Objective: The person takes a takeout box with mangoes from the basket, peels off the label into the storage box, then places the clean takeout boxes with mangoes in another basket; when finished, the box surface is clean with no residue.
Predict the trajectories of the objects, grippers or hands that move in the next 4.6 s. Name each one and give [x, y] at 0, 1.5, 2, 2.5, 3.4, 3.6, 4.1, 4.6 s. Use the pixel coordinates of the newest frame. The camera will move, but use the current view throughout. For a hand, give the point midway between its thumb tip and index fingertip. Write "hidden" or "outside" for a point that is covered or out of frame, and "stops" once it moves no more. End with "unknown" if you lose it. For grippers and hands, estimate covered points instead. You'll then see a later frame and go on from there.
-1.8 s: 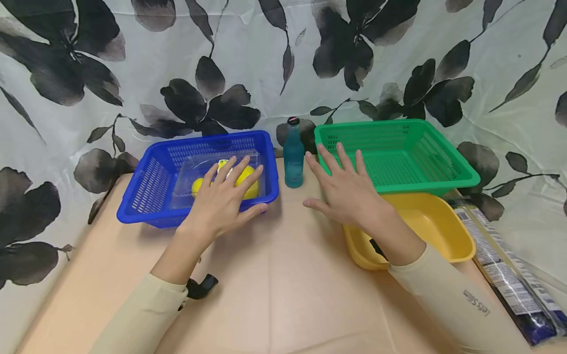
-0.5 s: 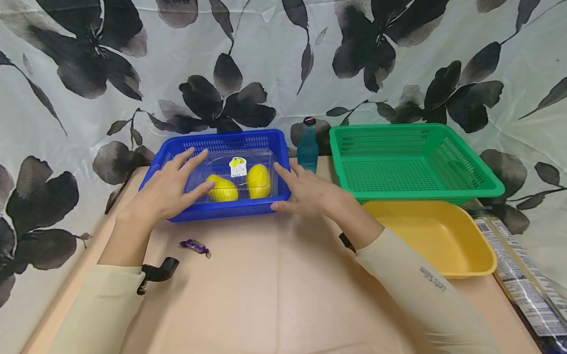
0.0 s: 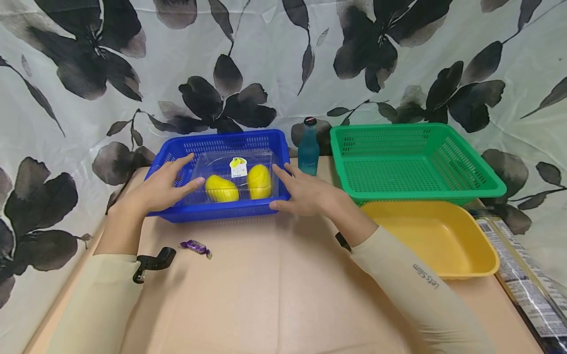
clear plastic takeout box with mangoes: [231, 177] [220, 169] [215, 161] [221, 163] [296, 203] [304, 217] [310, 245] [302, 252]
white and yellow sticker label: [238, 167] [229, 156] [227, 147] [230, 147] [296, 188] [304, 200] [311, 227] [306, 236]
left hand: [195, 167] [186, 152] [169, 143] [170, 146] [233, 200] [243, 219] [253, 249] [254, 253]
right hand: [270, 185] [270, 178] [269, 168] [279, 175] [358, 204] [367, 216] [363, 238] [353, 251]

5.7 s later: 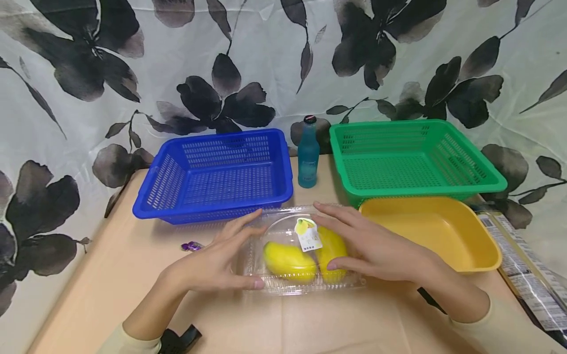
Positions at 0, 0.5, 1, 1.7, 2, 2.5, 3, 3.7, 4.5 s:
white and yellow sticker label: [307, 234] [307, 234] [304, 234] [301, 230] [301, 229] [303, 225] [314, 222] [329, 226] [363, 223]
right hand: [317, 243] [297, 246] [297, 249] [301, 243] [303, 240] [306, 230] [313, 218] [334, 217] [370, 214]

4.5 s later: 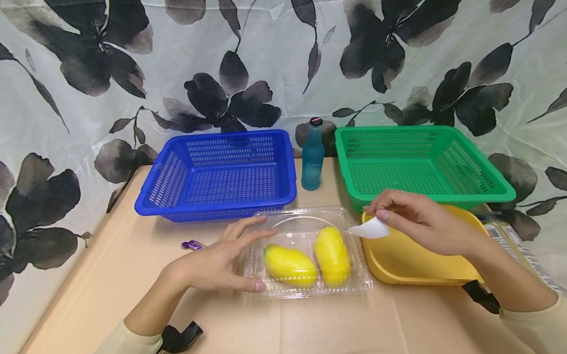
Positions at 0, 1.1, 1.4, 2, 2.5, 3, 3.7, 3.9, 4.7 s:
white and yellow sticker label: [369, 229] [403, 226] [408, 228] [405, 237] stops
right hand: [376, 219] [411, 223] [413, 226] [408, 231] [388, 226] [359, 230] [337, 252] [340, 249] [347, 253]

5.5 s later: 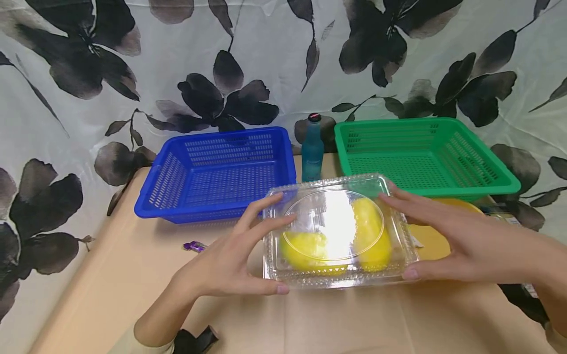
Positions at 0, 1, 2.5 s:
clear plastic takeout box with mangoes: [338, 232] [393, 170] [396, 160]
left hand: [288, 254] [355, 191] [379, 161]
right hand: [390, 236] [453, 186] [437, 156]

